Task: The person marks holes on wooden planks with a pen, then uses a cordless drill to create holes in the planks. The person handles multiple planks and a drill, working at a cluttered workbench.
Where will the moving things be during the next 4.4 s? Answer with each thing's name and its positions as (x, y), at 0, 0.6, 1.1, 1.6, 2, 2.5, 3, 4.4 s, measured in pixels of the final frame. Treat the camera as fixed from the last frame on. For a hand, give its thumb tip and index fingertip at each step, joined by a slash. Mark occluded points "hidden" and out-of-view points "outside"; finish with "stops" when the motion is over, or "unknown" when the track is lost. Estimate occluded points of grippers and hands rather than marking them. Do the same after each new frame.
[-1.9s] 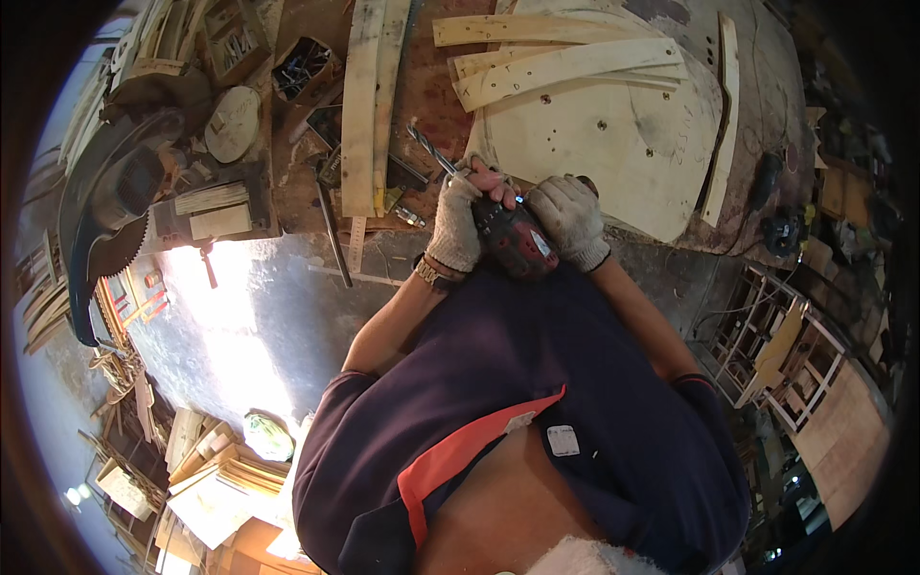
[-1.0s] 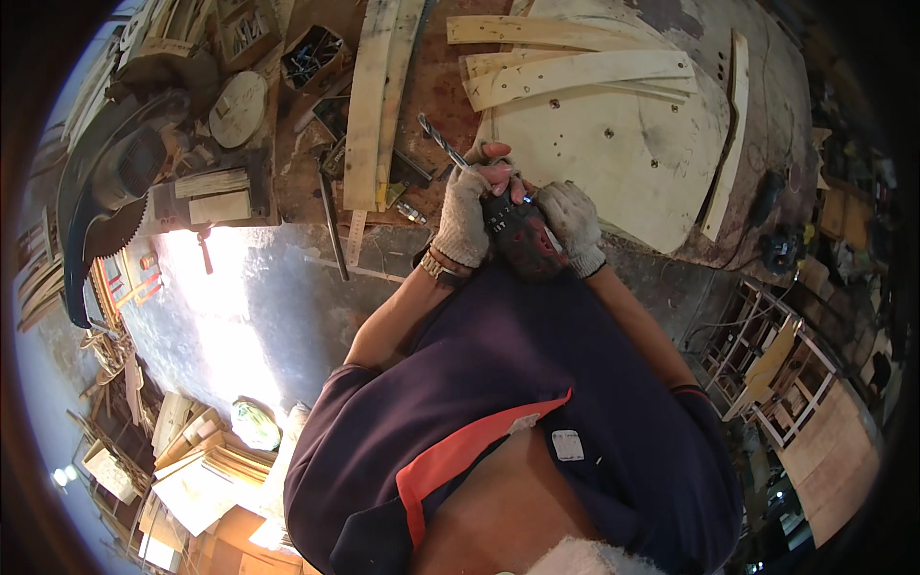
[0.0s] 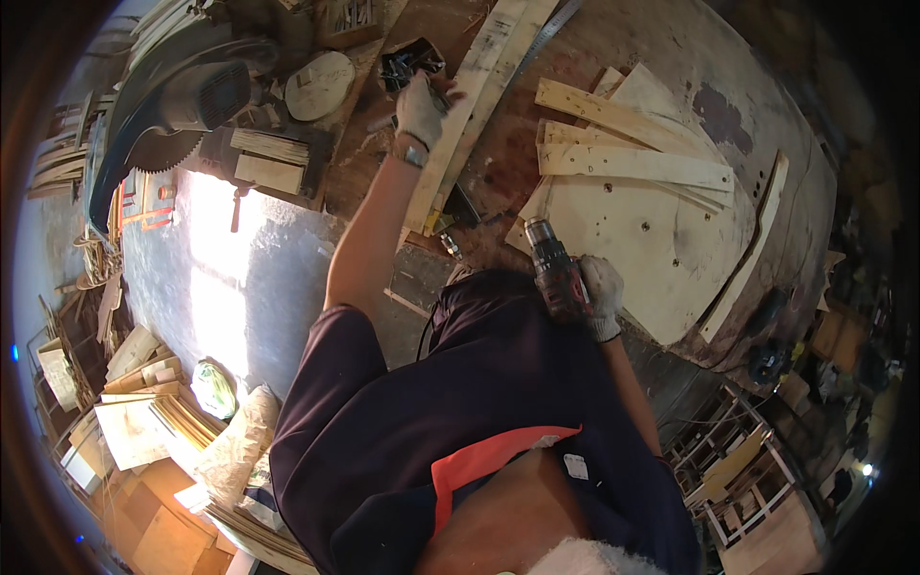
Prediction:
red and black cordless drill: (556, 276) (556, 272) (556, 285) (612, 313) (633, 333) (636, 341) (639, 366) (658, 348)
short drill bit: hidden hidden hidden (610, 239) (656, 286) (669, 296) (598, 257) (652, 283)
curved wooden plank with holes: (637, 164) (637, 164) (637, 164) (637, 164) (637, 164) (637, 164) (637, 164) (635, 217)
left hand: (417, 71)/(436, 78) (413, 74)/(391, 66) (401, 69)/(380, 66) (615, 246)/(614, 238) (665, 301)/(659, 292) (678, 311)/(676, 294) (685, 358)/(674, 347) (560, 295)/(554, 266)
right hand: (568, 275)/(575, 264) (562, 275)/(574, 258) (562, 289)/(576, 269) (596, 313)/(589, 287) (602, 330)/(605, 301) (631, 319)/(635, 297) (626, 313)/(623, 303) (636, 360)/(655, 341)

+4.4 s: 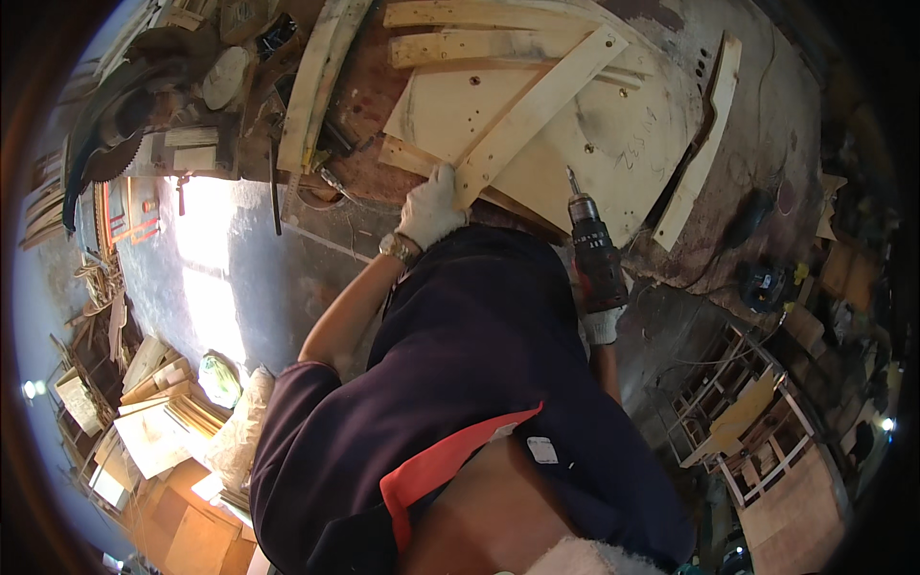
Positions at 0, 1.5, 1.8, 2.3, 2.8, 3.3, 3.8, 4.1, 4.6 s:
red and black cordless drill: (597, 259) (593, 261) (601, 281) (591, 294) (635, 219) (644, 245) (626, 233) (590, 206) (528, 198)
short drill bit: (572, 181) (576, 191) (592, 218) (607, 206) (620, 196) (632, 187) (581, 172) (547, 164) (490, 165)
curved wooden plank with holes: (535, 111) (565, 174) (589, 166) (596, 150) (590, 85) (562, 141) (537, 165) (517, 166) (518, 169)
stack of wide plywood panels: (568, 137) (568, 137) (568, 137) (568, 137) (562, 74) (557, 42) stops
left hand: (458, 209)/(445, 179) (457, 225)/(448, 199) (487, 226)/(477, 189) (510, 226)/(493, 206) (551, 149)/(533, 134) (471, 203)/(451, 180) (460, 196)/(446, 159) (453, 208)/(439, 173) (354, 245)/(348, 244)
right hand: (570, 275)/(591, 251) (583, 272)/(592, 250) (585, 294)/(599, 275) (585, 309)/(591, 310) (622, 228)/(626, 232) (617, 245)/(640, 240) (599, 246)/(615, 230) (566, 229)/(581, 210) (508, 220)/(523, 210)

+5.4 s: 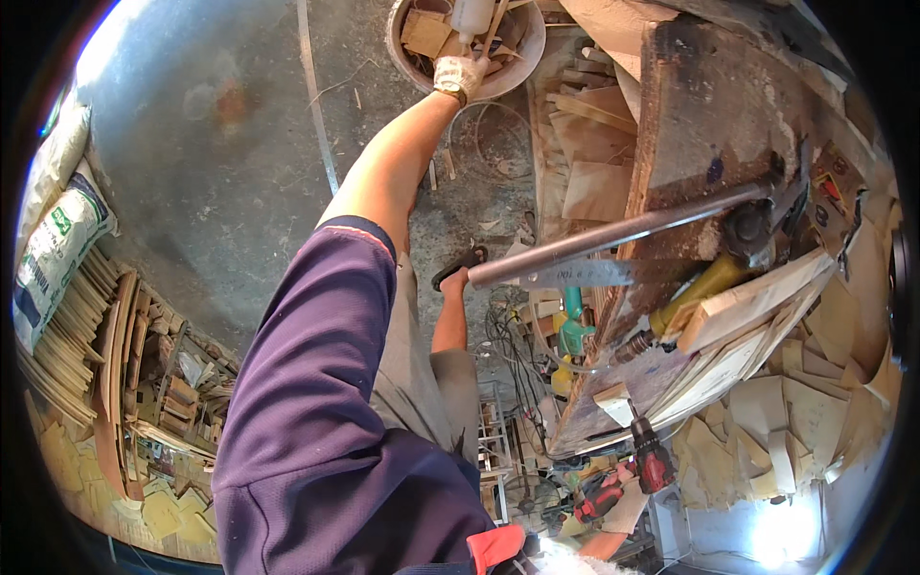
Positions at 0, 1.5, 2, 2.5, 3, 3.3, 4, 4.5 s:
red and black cordless drill: (650, 459) (617, 413) (581, 435) (576, 426) (584, 434) (585, 430) (589, 432) (590, 424)
curved wooden plank with holes: (615, 405) (615, 405) (626, 408) (638, 401) (634, 397) (631, 396) (644, 394) (642, 397)
left hand: (475, 71)/(478, 58) (627, 346)/(625, 333) (581, 356)/(617, 346) (616, 337)/(656, 327) (610, 335)/(650, 333) (601, 330)/(643, 329) (598, 333)/(631, 333) (600, 350)/(633, 346)
right hand: (620, 467)/(626, 468) (593, 423)/(595, 414) (566, 437)/(575, 428) (561, 428)/(563, 421) (570, 437)/(574, 429) (569, 430)/(571, 424) stops

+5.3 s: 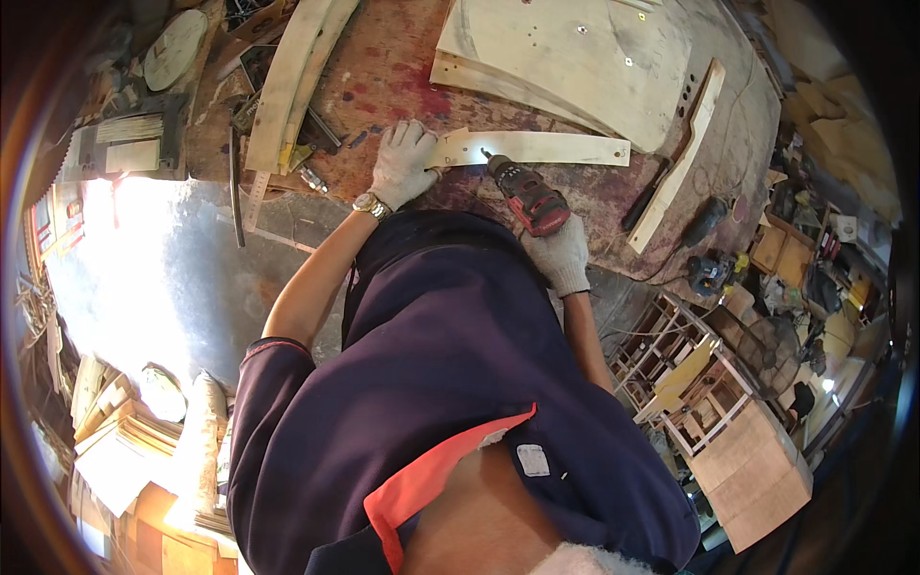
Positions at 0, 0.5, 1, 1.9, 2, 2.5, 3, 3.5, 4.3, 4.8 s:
red and black cordless drill: (532, 197) (528, 201) (525, 194) (529, 196) (529, 196) (527, 202) (528, 209) (539, 216) (534, 208) (528, 189)
short drill bit: (486, 154) (481, 159) (476, 155) (481, 155) (481, 154) (485, 158) (489, 165) (498, 168) (489, 164) (479, 158)
curved wooden plank with holes: (526, 147) (515, 148) (514, 148) (518, 147) (517, 147) (525, 153) (525, 162) (507, 171) (523, 152) (520, 151)
left hand: (440, 168)/(432, 142) (433, 171)/(427, 142) (434, 171)/(428, 129) (432, 169)/(437, 135) (429, 167)/(434, 133) (440, 173)/(441, 140) (436, 174)/(441, 140) (415, 192)/(414, 161) (436, 172)/(432, 140) (441, 175)/(436, 141)

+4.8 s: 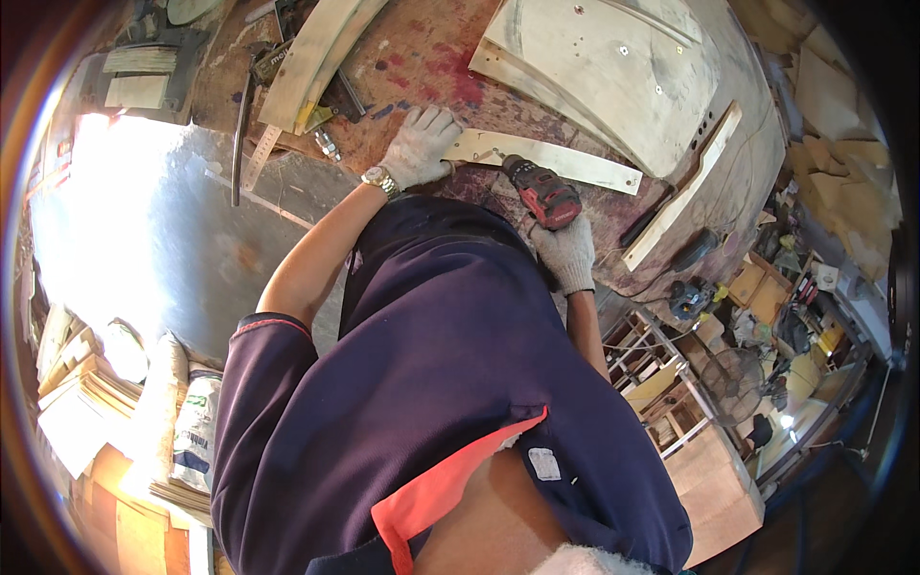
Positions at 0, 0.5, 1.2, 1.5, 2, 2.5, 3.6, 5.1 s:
red and black cordless drill: (543, 193) (549, 191) (549, 187) (548, 189) (549, 188) (551, 187) (557, 180) (535, 185)
right hand: (530, 218)/(542, 209) (527, 220)/(542, 199) (534, 211)/(545, 202) (536, 217)/(540, 197) (532, 218)/(543, 196) (538, 218)/(544, 195) (563, 208)/(573, 196) (548, 203)/(561, 183)

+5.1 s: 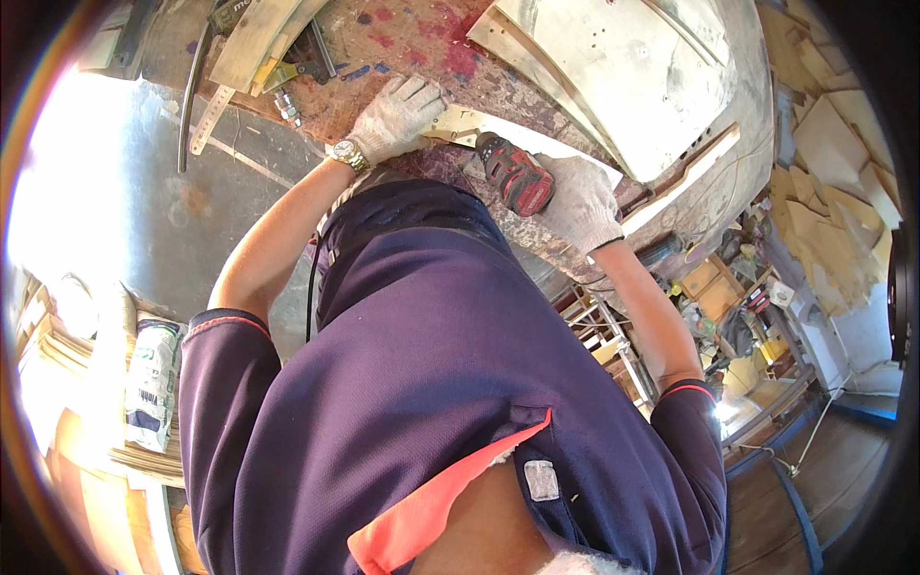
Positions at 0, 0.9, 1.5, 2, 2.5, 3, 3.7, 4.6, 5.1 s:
red and black cordless drill: (515, 175) (518, 174) (521, 174) (526, 178) (524, 184) (503, 192) (501, 175) (496, 177) (469, 165)
curved wooden plank with holes: (523, 139) (521, 137) (520, 136) (501, 134) (478, 136) (466, 142) (461, 123) (463, 123) (446, 122)
left hand: (422, 138)/(441, 105) (426, 137)/(441, 103) (435, 137)/(444, 102) (510, 123)/(529, 134) (500, 131)/(517, 141) (461, 77)/(445, 58) (452, 56)/(439, 33) (453, 63)/(452, 43) (431, 56)/(429, 29)
right hand: (525, 198)/(542, 178) (523, 201)/(537, 176) (521, 205)/(535, 171) (520, 206)/(535, 181) (526, 207)/(536, 179) (509, 214)/(528, 195) (508, 200)/(518, 173) (504, 201)/(523, 185) (505, 199)/(510, 183)

